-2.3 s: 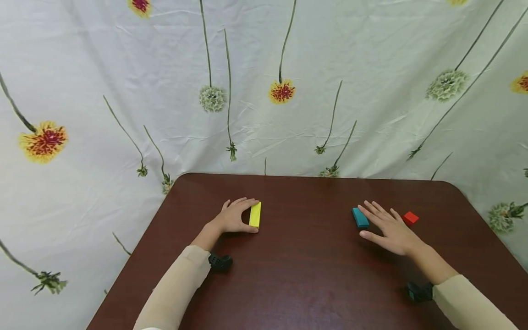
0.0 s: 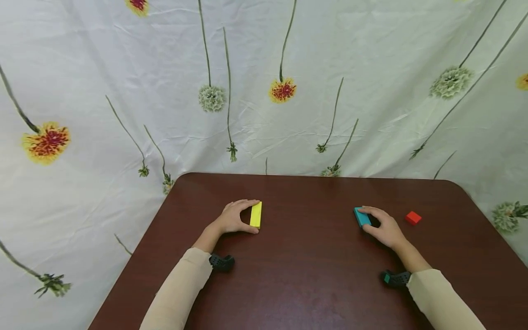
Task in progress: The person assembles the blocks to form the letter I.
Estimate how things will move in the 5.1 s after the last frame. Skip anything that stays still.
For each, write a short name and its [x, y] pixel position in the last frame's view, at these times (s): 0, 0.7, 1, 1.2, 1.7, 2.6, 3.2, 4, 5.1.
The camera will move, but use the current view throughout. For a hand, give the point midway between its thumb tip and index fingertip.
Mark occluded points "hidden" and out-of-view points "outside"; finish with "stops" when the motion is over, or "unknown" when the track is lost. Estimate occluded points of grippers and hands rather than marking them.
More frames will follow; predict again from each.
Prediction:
yellow rectangular block: [256, 214] [256, 214] [259, 215] [263, 216] [269, 217] [292, 219] hidden hidden hidden
left hand: [249, 215] [250, 214] [253, 215] [256, 217] [263, 218] [285, 220] unknown

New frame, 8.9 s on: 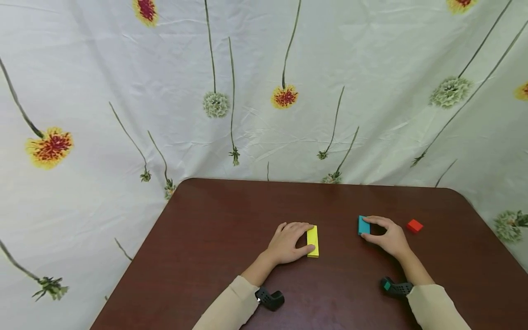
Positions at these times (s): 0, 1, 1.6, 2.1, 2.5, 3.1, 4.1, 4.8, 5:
teal rectangular block: [364, 225] [356, 233] [347, 236] [340, 242] [332, 248] [322, 262] [314, 271] stops
right hand: [352, 225] [345, 234] [335, 237] [328, 243] [320, 251] [309, 263] [300, 273] stops

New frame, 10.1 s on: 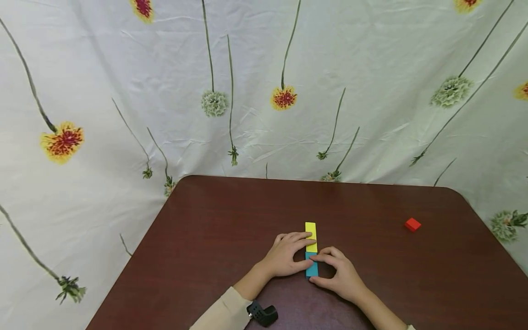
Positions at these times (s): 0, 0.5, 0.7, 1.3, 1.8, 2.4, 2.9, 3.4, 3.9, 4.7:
right hand: [299, 268] [299, 267] [300, 265] [324, 248] [346, 238] [369, 226] [382, 220] [395, 219] [408, 218] [402, 224]

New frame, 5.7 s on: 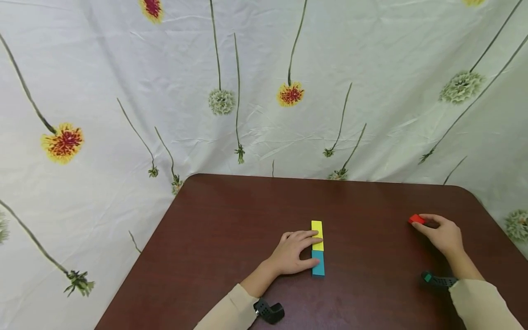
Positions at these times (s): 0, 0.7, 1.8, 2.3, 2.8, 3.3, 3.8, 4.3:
small red cube block: [417, 220] [401, 214] [371, 210] [359, 212] [349, 213] [340, 213] [332, 211] [327, 211]
right hand: [406, 220] [390, 212] [360, 209] [348, 211] [338, 212] [329, 212] [321, 212] [316, 211]

